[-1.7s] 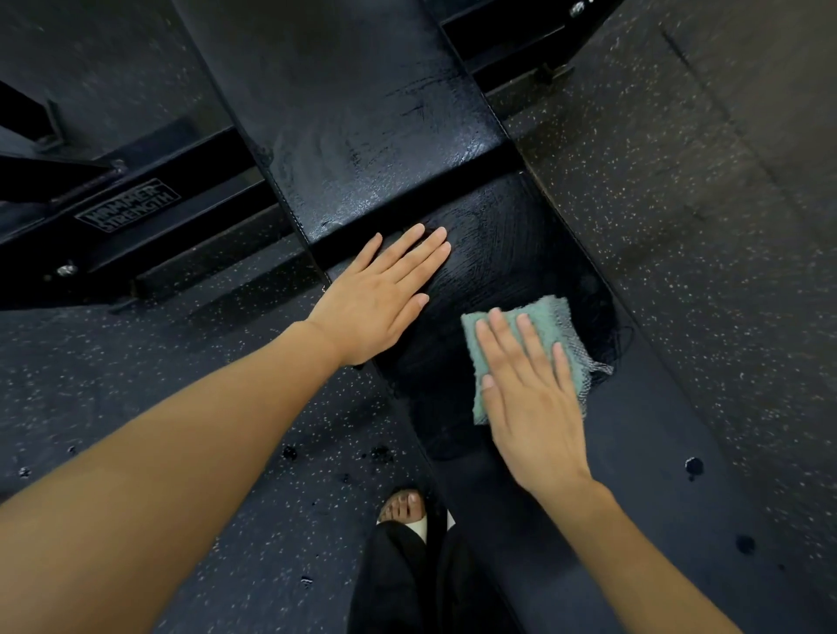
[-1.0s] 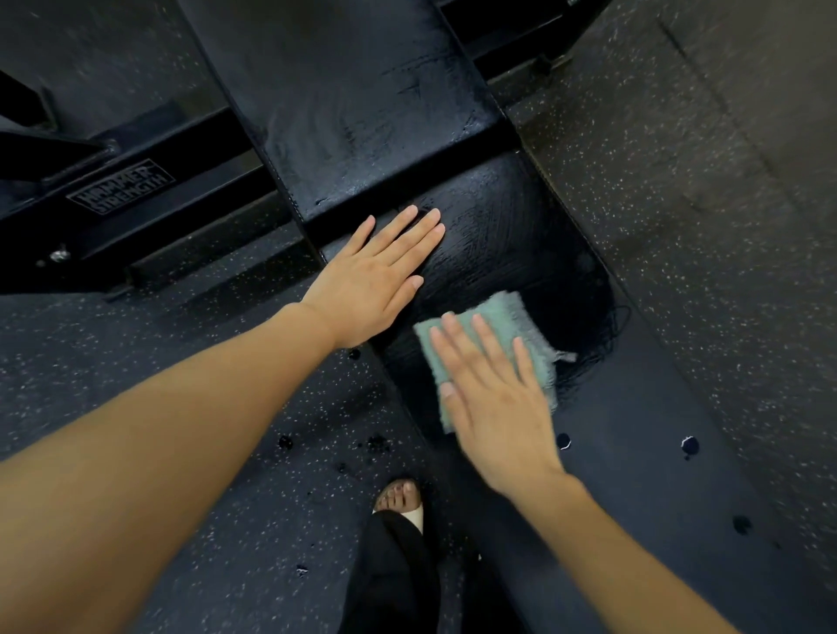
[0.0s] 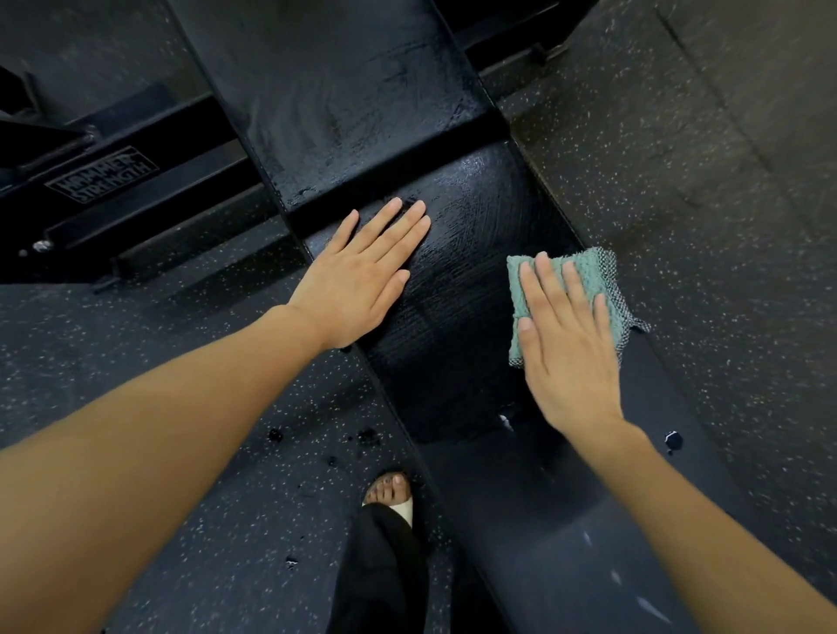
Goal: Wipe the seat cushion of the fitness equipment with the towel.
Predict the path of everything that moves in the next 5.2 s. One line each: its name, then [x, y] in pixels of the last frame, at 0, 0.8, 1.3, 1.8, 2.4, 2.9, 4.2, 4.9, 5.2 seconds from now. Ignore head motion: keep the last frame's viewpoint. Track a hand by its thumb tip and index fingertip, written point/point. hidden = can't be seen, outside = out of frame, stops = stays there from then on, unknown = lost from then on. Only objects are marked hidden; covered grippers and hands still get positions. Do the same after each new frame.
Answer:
green towel with mesh edge: [568, 310] [580, 316] [516, 362] [606, 362] [597, 331] [631, 422] [588, 391] [548, 414] [544, 420]
left hand: [405, 270]/[421, 218] [420, 294]/[431, 240] [438, 312]/[444, 257] [463, 333]/[473, 277] [466, 332]/[475, 277] [468, 333]/[477, 277] [466, 346]/[478, 288] stops
right hand: [530, 319]/[527, 266] [550, 330]/[539, 276] [477, 385]/[464, 332] [572, 381]/[558, 326] [565, 351]/[545, 301] [599, 447]/[574, 393] [550, 406]/[540, 350] [517, 437]/[499, 381] [498, 436]/[495, 376]

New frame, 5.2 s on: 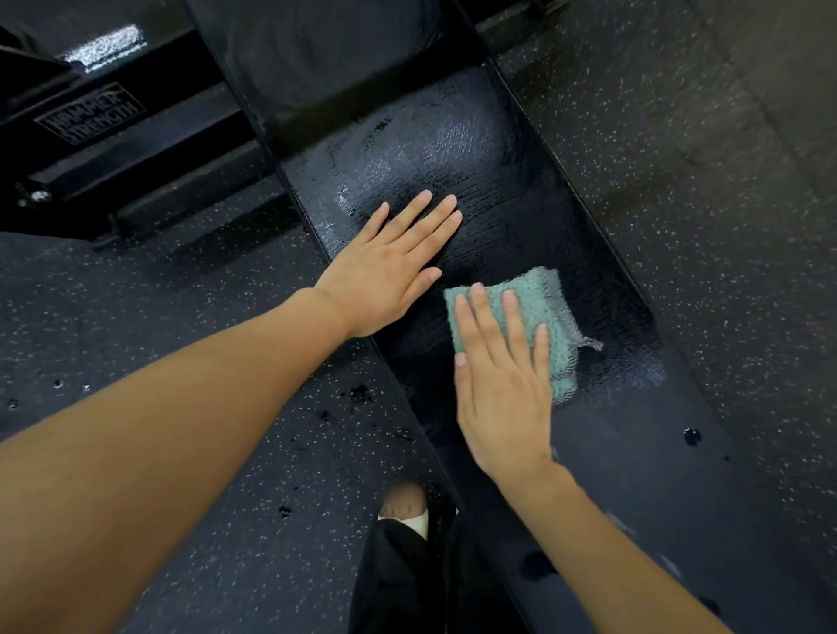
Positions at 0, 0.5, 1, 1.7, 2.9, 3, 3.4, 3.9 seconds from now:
green towel with mesh edge: [514, 337] [538, 337] [478, 389] [567, 377] [520, 479] [518, 477] [512, 456] [677, 410]
left hand: [437, 267]/[452, 213] [439, 272]/[453, 215] [440, 279]/[451, 224] [462, 310]/[468, 252] [472, 339]/[483, 282] [474, 343]/[484, 284] [480, 357]/[489, 298] [504, 384]/[507, 322]
right hand: [468, 353]/[467, 297] [509, 356]/[495, 303] [435, 417]/[424, 361] [522, 402]/[515, 344] [489, 528]/[467, 467] [488, 523]/[465, 462] [484, 500]/[463, 439] [644, 434]/[622, 378]

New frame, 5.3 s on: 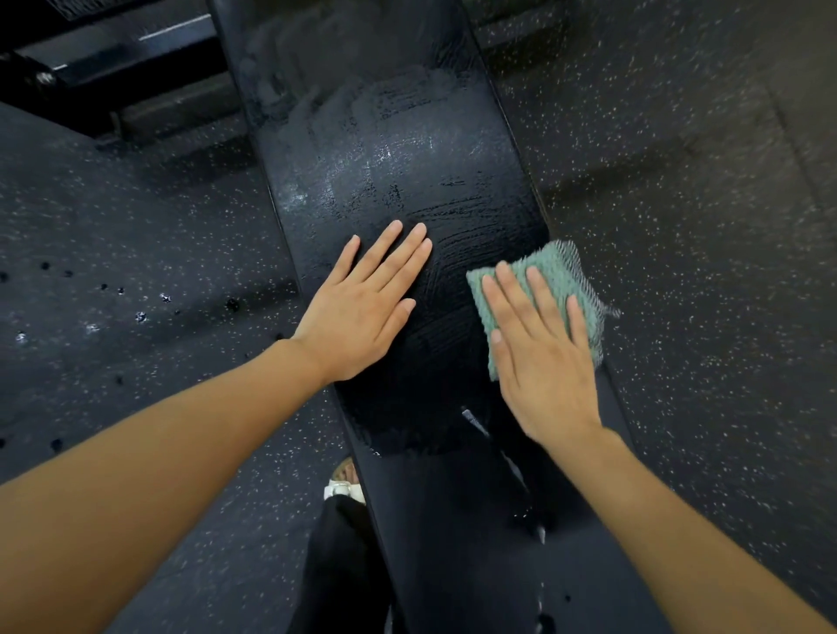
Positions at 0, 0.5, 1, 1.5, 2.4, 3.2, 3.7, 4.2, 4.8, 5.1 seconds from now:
green towel with mesh edge: [538, 311] [545, 335] [545, 329] [580, 424] [579, 415] [532, 447] [403, 465] [586, 456] [484, 507] [544, 517]
left hand: [409, 296]/[422, 242] [413, 312]/[428, 257] [415, 325]/[433, 270] [415, 330]/[433, 273] [415, 341]/[432, 283] [411, 348]/[432, 292] [411, 349]/[431, 294] [415, 368]/[433, 310] [415, 422]/[438, 364] [418, 424]/[439, 363]
right hand: [504, 329]/[492, 276] [507, 356]/[504, 303] [508, 341]/[507, 286] [540, 435]/[542, 377] [540, 417]/[550, 362] [493, 463]/[496, 405] [361, 497]/[356, 436] [539, 462]/[549, 403] [447, 539]/[439, 476] [494, 521]/[508, 460]

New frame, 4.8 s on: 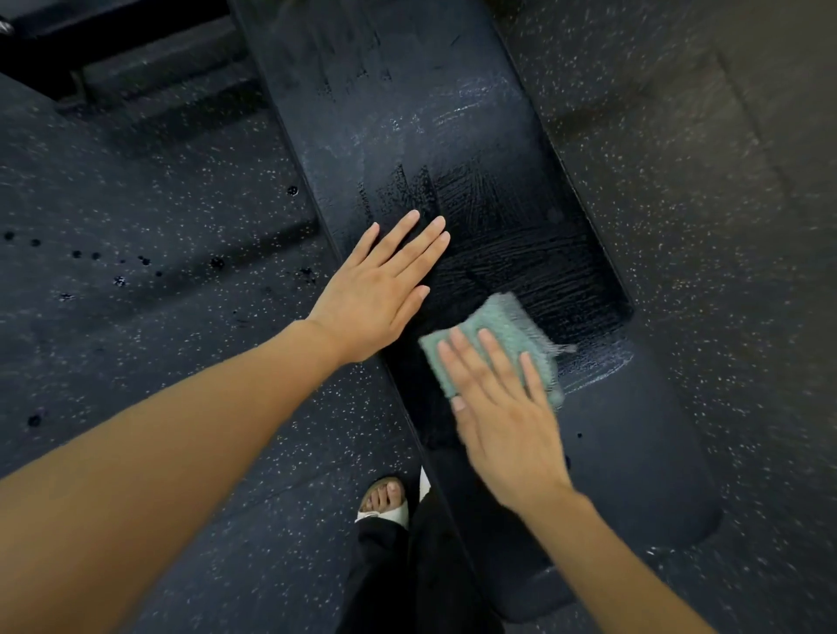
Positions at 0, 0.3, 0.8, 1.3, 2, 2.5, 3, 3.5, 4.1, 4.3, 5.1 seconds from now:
green towel with mesh edge: [494, 361] [551, 358] [467, 397] [610, 374] [630, 374] [616, 341] [647, 406] [624, 361] [661, 475] [652, 445] [545, 468]
left hand: [424, 285]/[440, 235] [426, 285]/[441, 233] [434, 293]/[444, 239] [454, 321]/[457, 266] [481, 339]/[484, 283] [480, 339]/[484, 283] [483, 339]/[484, 283] [493, 370]/[497, 312] [490, 385]/[497, 327] stops
right hand: [463, 395]/[449, 340] [506, 369]/[513, 316] [441, 428]/[425, 374] [557, 379]/[570, 325] [600, 399]/[588, 344] [587, 366]/[569, 315] [623, 435]/[602, 381] [592, 380]/[580, 326] [624, 493]/[611, 436] [616, 456]/[608, 397] [508, 501]/[494, 442]

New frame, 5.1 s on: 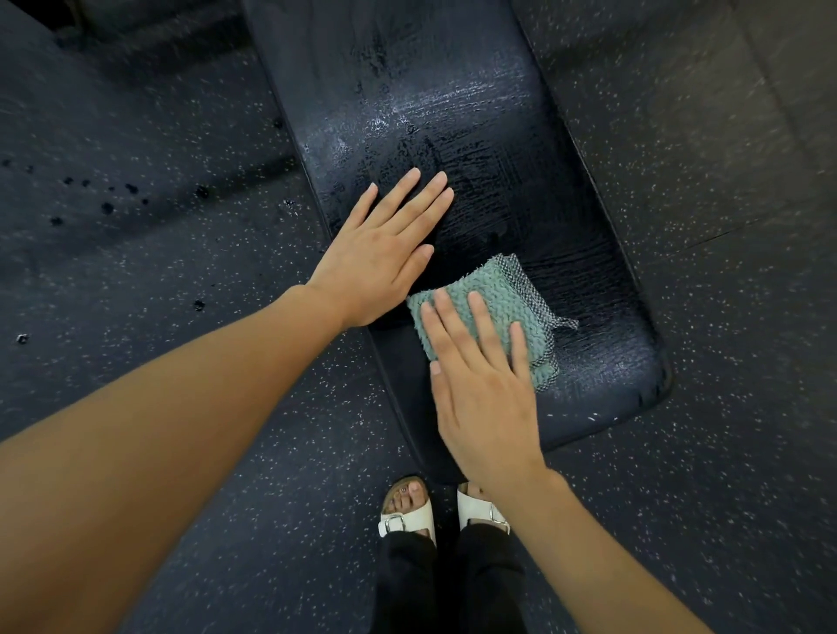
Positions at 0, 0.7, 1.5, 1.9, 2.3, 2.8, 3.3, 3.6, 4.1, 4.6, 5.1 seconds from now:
green towel with mesh edge: [484, 327] [518, 303] [507, 307] [422, 344] [543, 307] [470, 339] [525, 338] [440, 399] [548, 365] [484, 391] [536, 368]
left hand: [428, 242]/[445, 191] [421, 243]/[447, 192] [421, 243]/[447, 195] [421, 243]/[447, 194] [423, 243]/[448, 193] [422, 244]/[447, 194] [429, 260]/[449, 206] [432, 262]/[452, 209] [432, 271]/[452, 215] stops
right hand: [443, 358]/[434, 303] [471, 320]/[479, 268] [461, 339]/[460, 288] [399, 379]/[382, 326] [501, 331]/[497, 282] [447, 380]/[428, 324] [489, 383]/[476, 327] [406, 455]/[387, 395] [512, 400]/[501, 346] [468, 442]/[446, 379] [494, 417]/[481, 359]

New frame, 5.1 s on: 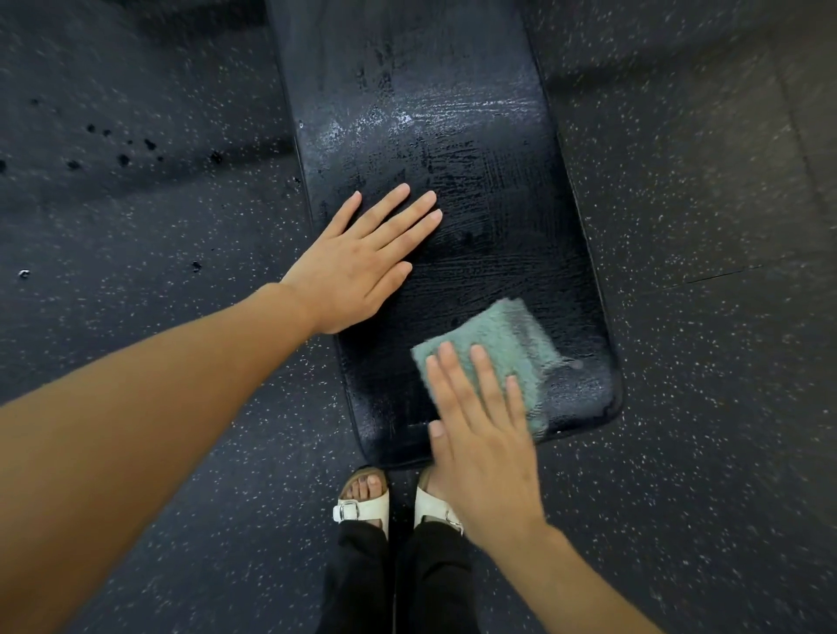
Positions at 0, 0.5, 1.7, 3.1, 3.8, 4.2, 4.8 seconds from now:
green towel with mesh edge: [488, 370] [479, 366] [540, 385] [562, 377] [572, 363] [564, 326] [582, 348]
left hand: [406, 259]/[433, 210] [407, 263]/[432, 212] [406, 307]/[434, 253] [419, 315]/[433, 259] [422, 314]/[433, 258] [429, 316]/[439, 257] [494, 298]/[498, 243]
right hand: [439, 411]/[437, 354] [456, 415]/[446, 354] [483, 405]/[505, 354] [513, 408]/[531, 347] [530, 409]/[546, 345] [524, 367]/[536, 306] [546, 380]/[565, 315]

